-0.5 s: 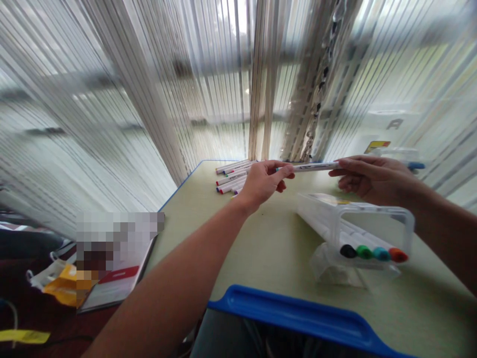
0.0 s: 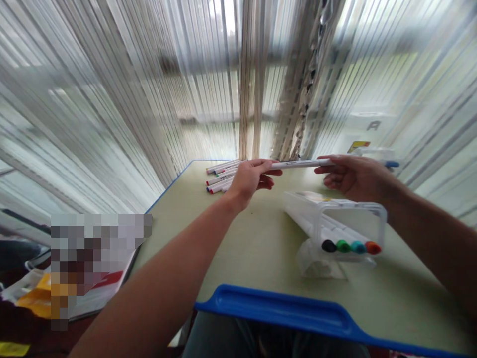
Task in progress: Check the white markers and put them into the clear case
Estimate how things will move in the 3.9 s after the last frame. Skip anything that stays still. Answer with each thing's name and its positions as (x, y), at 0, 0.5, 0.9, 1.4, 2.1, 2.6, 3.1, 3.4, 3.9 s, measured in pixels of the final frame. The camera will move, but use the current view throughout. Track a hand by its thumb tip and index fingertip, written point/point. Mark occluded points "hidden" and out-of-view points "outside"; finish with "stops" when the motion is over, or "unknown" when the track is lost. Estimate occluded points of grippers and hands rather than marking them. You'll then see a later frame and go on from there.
left hand: (273, 163)/(281, 165) (268, 163)/(278, 163) (269, 160)/(278, 163) (285, 165)/(281, 170) (290, 168)/(281, 172) (282, 166)/(281, 170) (275, 162)/(278, 168) (270, 160)/(278, 166) (267, 160)/(278, 165)
right hand: (327, 162)/(319, 160) (331, 159)/(320, 158) (325, 159)/(318, 159) (316, 165)/(319, 167) (315, 166)/(317, 168) (316, 164)/(317, 167) (320, 161)/(316, 162) (325, 160)/(318, 162) (328, 159)/(319, 160)

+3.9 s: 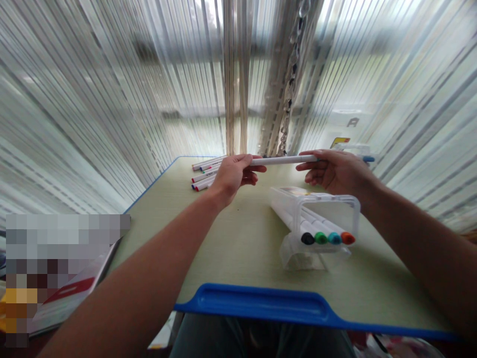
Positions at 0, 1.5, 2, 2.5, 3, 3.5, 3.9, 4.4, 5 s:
left hand: (252, 156)/(263, 161) (274, 167)/(264, 167) (272, 165)/(265, 167) (260, 159)/(263, 164) (254, 158)/(263, 161) (254, 156)/(264, 160) (261, 156)/(263, 165) (273, 164)/(264, 169) (264, 157)/(263, 167)
right hand: (311, 155)/(302, 156) (297, 164)/(301, 165) (298, 161)/(301, 161) (306, 157)/(302, 157) (312, 157)/(302, 157) (311, 157)/(302, 157) (303, 159)/(301, 158) (296, 163)/(301, 164) (304, 153)/(301, 158)

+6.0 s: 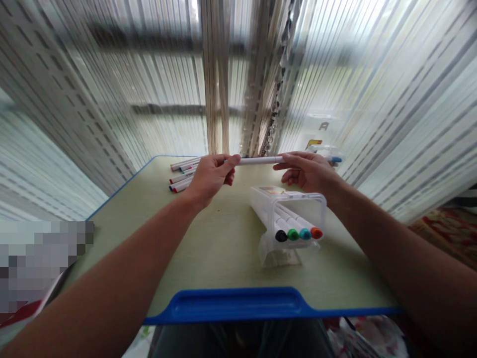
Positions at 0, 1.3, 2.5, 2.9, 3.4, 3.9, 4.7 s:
left hand: (245, 156)/(239, 169) (243, 165)/(242, 160) (248, 154)/(243, 171) (252, 163)/(248, 165) (244, 160)/(246, 158) (249, 162)/(247, 155) (253, 160)/(250, 150)
right hand: (279, 157)/(279, 159) (277, 166)/(277, 157) (276, 161)/(275, 164) (281, 154)/(280, 169) (280, 157)/(279, 160) (280, 157)/(281, 157) (279, 161)/(278, 160)

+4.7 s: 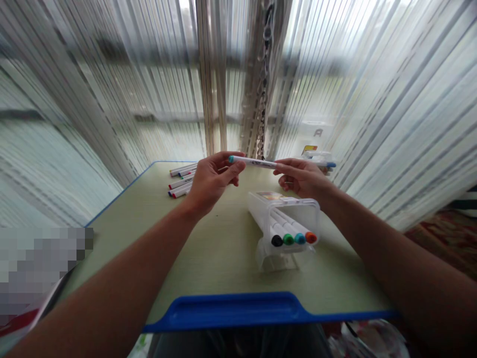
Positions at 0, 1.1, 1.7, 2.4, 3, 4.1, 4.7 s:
white marker with teal ends: (258, 162) (274, 176) (269, 171) (273, 178) (259, 165) (257, 175) (256, 176)
left hand: (250, 167)/(247, 158) (274, 188)/(272, 171) (266, 179)/(264, 166) (271, 192)/(272, 175) (247, 168)/(241, 161) (249, 183)/(251, 178) (249, 183)/(250, 179)
right hand: (275, 167)/(275, 166) (266, 179)/(263, 174) (267, 179)/(266, 174) (267, 179)/(265, 175) (270, 174)/(270, 167) (268, 185)/(267, 168) (269, 186)/(266, 170)

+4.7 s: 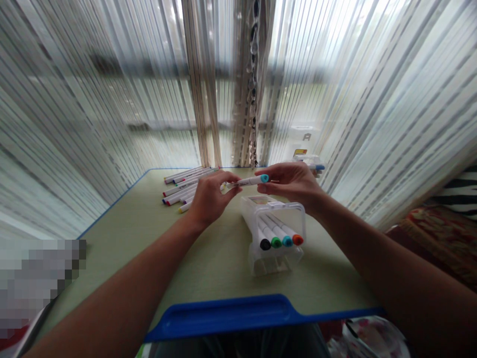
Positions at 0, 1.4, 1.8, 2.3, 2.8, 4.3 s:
white marker with teal ends: (247, 181) (257, 173) (256, 176) (251, 172) (248, 179) (253, 167)
left hand: (241, 188)/(242, 184) (248, 182)/(246, 174) (246, 182)/(246, 173) (238, 180)/(238, 174) (233, 188)/(230, 185) (227, 174)/(231, 169)
right hand: (258, 191)/(255, 175) (274, 171)/(273, 172) (269, 174)/(265, 174) (269, 166)/(267, 165) (264, 183)/(259, 165) (269, 172)/(268, 164)

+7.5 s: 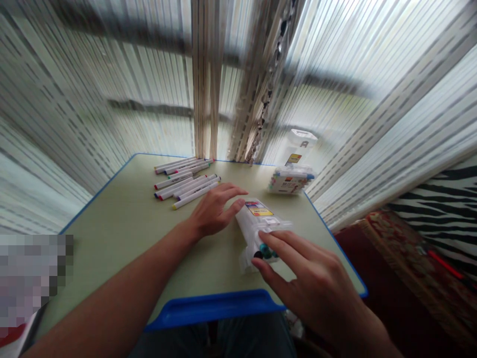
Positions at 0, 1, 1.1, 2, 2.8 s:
white marker with teal ends: (262, 246) (258, 237) stops
white marker with yellow ends: (195, 196) (195, 196) (195, 196) (222, 194) (243, 189)
left hand: (245, 201)/(249, 197) (191, 168)/(178, 182) (184, 167)/(172, 180) (227, 193)/(223, 195) (240, 192)/(243, 187)
right hand: (259, 258)/(257, 239) (269, 172)/(257, 180) (268, 173)/(255, 182) (260, 178)/(250, 186) (256, 184)/(254, 182)

